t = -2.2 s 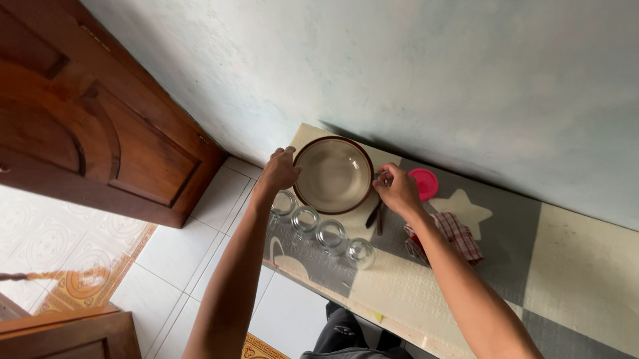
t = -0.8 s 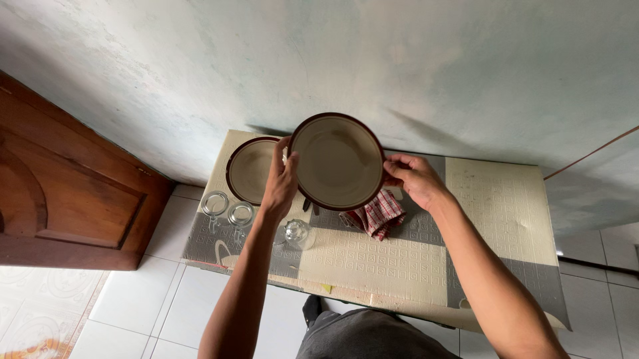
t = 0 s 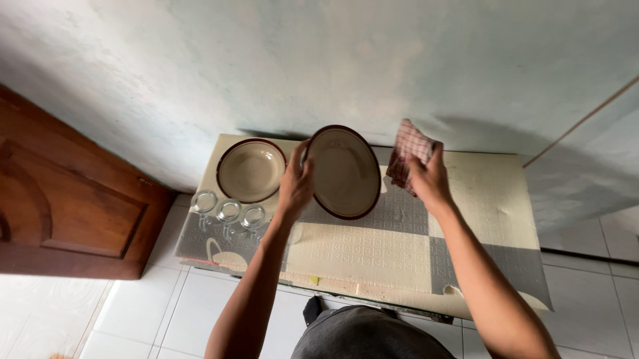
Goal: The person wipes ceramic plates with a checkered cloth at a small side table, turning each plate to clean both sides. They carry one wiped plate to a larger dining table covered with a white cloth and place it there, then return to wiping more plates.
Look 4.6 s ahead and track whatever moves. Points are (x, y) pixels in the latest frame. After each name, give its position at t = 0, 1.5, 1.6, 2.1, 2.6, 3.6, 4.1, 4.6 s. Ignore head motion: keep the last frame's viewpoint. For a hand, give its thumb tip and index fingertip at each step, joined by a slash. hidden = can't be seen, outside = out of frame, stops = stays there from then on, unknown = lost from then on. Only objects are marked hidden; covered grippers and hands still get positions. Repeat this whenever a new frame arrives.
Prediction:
beige ceramic plate with brown rim: (342, 172) (413, 190) (414, 187) (403, 186) (401, 192) (386, 179) stops
red and white checkered cloth: (409, 155) (423, 144) (408, 158) (388, 171) (402, 150) (367, 184) (372, 186) (373, 182)
left hand: (310, 156)/(306, 139) (383, 153)/(387, 139) (383, 150)/(388, 138) (373, 150)/(377, 138) (369, 154)/(373, 144) (351, 145)/(355, 137) stops
right hand: (410, 156)/(421, 141) (394, 178)/(406, 148) (383, 184)/(387, 154) (375, 183)/(378, 152) (380, 173)/(390, 143) (363, 197)/(356, 182) (365, 201)/(359, 186) (369, 187)/(371, 208)

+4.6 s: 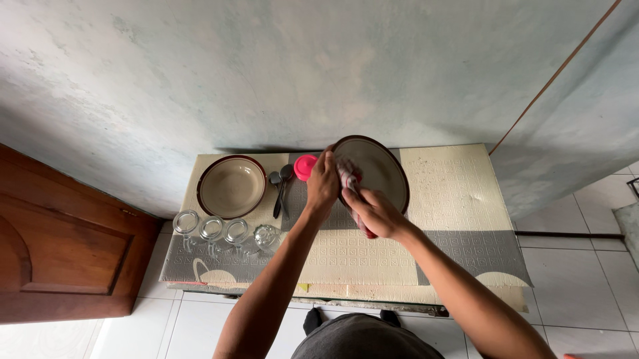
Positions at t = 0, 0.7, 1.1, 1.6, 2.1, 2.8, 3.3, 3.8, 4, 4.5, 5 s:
beige ceramic plate with brown rim: (368, 179) (372, 184) (370, 180) (372, 177) (370, 172) (357, 179) (362, 186) (357, 205) (349, 225) (346, 188) (350, 179)
red and white checkered cloth: (350, 184) (350, 167) (351, 170) (352, 171) (353, 185) (357, 179) (346, 180) (344, 188) (339, 201) (359, 177) (367, 180)
left hand: (327, 150)/(332, 144) (331, 152)/(337, 147) (332, 150)/(336, 145) (332, 144)/(336, 143) (327, 146)/(332, 143) (320, 144)/(322, 142) (326, 147)/(327, 146) (332, 156)/(337, 161) (334, 170)/(341, 179) (313, 146)/(321, 146) (315, 139)/(318, 141)
right hand: (349, 191)/(354, 211) (346, 178)/(343, 187) (346, 185)/(342, 187) (351, 191)/(349, 172) (353, 203)/(347, 182) (351, 196)/(344, 180) (343, 202)/(336, 179) (343, 216)/(334, 191) (338, 227)/(329, 204) (355, 199)/(349, 178) (361, 201)/(358, 179)

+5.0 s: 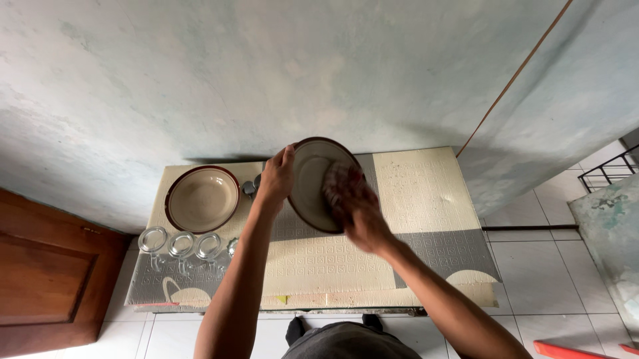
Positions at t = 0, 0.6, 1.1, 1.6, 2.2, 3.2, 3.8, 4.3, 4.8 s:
beige ceramic plate with brown rim: (326, 185) (319, 202) (312, 184) (312, 218) (340, 203) (347, 191) (328, 220) (329, 193) (336, 198)
red and white checkered cloth: (342, 186) (338, 183) (335, 185) (332, 196) (324, 170) (332, 174) (321, 194) (318, 192) (324, 191)
left hand: (288, 147)/(292, 149) (289, 155)/(296, 159) (271, 146)/(282, 146) (294, 166)/(297, 180) (305, 159)/(308, 173) (312, 155)/(317, 160) (308, 166)/(309, 178) (290, 155)/(293, 159) (308, 157)/(311, 168)
right hand: (337, 207)/(333, 186) (334, 212)/(331, 192) (340, 208)/(328, 186) (334, 226)/(328, 202) (323, 196)/(319, 172) (332, 193)/(329, 175) (320, 226)/(313, 202) (324, 215)/(318, 193) (323, 223)/(316, 199)

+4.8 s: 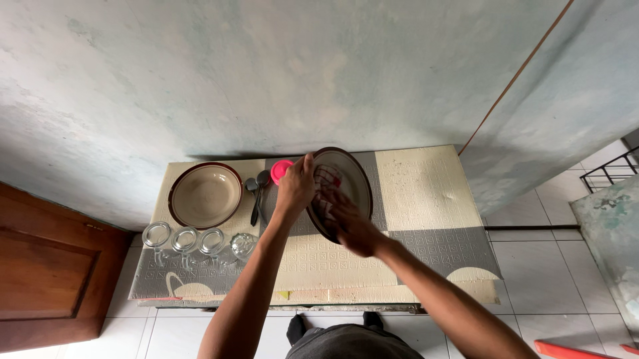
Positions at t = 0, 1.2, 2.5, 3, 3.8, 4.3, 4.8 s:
beige ceramic plate with brown rim: (338, 195) (338, 187) (359, 196) (352, 196) (350, 195) (347, 188) (343, 181)
red and white checkered cloth: (326, 188) (325, 191) (359, 175) (356, 170) (374, 164) (364, 139) (345, 143)
left hand: (310, 155)/(313, 165) (307, 150)/(312, 149) (359, 187)/(356, 187) (356, 190)/(351, 189) (345, 175)/(341, 183) (343, 151)/(344, 160) (325, 142)/(332, 148)
right hand: (325, 220)/(318, 197) (327, 225)/(320, 197) (370, 191)/(365, 170) (358, 185)/(359, 165) (364, 185)/(372, 180) (357, 163)/(361, 133) (334, 178)/(337, 142)

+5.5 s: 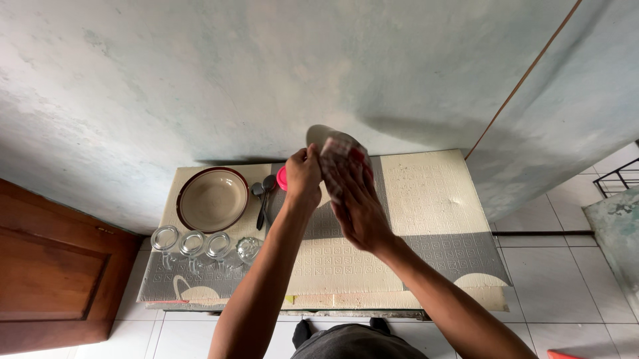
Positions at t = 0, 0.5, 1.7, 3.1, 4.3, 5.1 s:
beige ceramic plate with brown rim: (336, 160) (332, 154) (337, 155) (341, 183) (343, 195) (344, 197)
red and white checkered cloth: (341, 160) (369, 157) (372, 164) (378, 177) (356, 149) (345, 184)
left hand: (314, 144)/(327, 152) (301, 156)/(314, 155) (305, 158)/(316, 157) (312, 148)/(317, 169) (329, 154)/(333, 167) (330, 168)/(334, 168)
right hand: (335, 193)/(334, 162) (357, 181)/(358, 157) (359, 181)/(366, 151) (377, 180)/(378, 164) (352, 172)/(347, 149) (332, 217)/(326, 194)

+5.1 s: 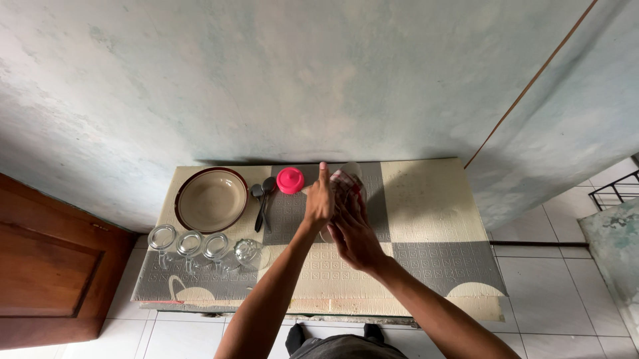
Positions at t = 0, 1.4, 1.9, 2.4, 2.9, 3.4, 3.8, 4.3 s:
beige ceramic plate with brown rim: (342, 201) (356, 206) (351, 206) (360, 205) (349, 192) (335, 181) stops
red and white checkered cloth: (344, 188) (368, 186) (351, 185) (384, 212) (368, 185) (365, 170) stops
left hand: (329, 172)/(334, 172) (346, 199)/(346, 178) (348, 199)/(341, 176) (339, 197)/(342, 183) (324, 170)/(328, 165) (309, 155)/(312, 151) (309, 151)/(313, 147) (312, 151)/(320, 149)
right hand: (330, 221)/(325, 198) (369, 192)/(368, 181) (345, 191)/(349, 184) (396, 191)/(384, 191) (360, 208)/(359, 185) (357, 189)/(355, 169) (356, 190)/(351, 189) (358, 190)/(352, 178)

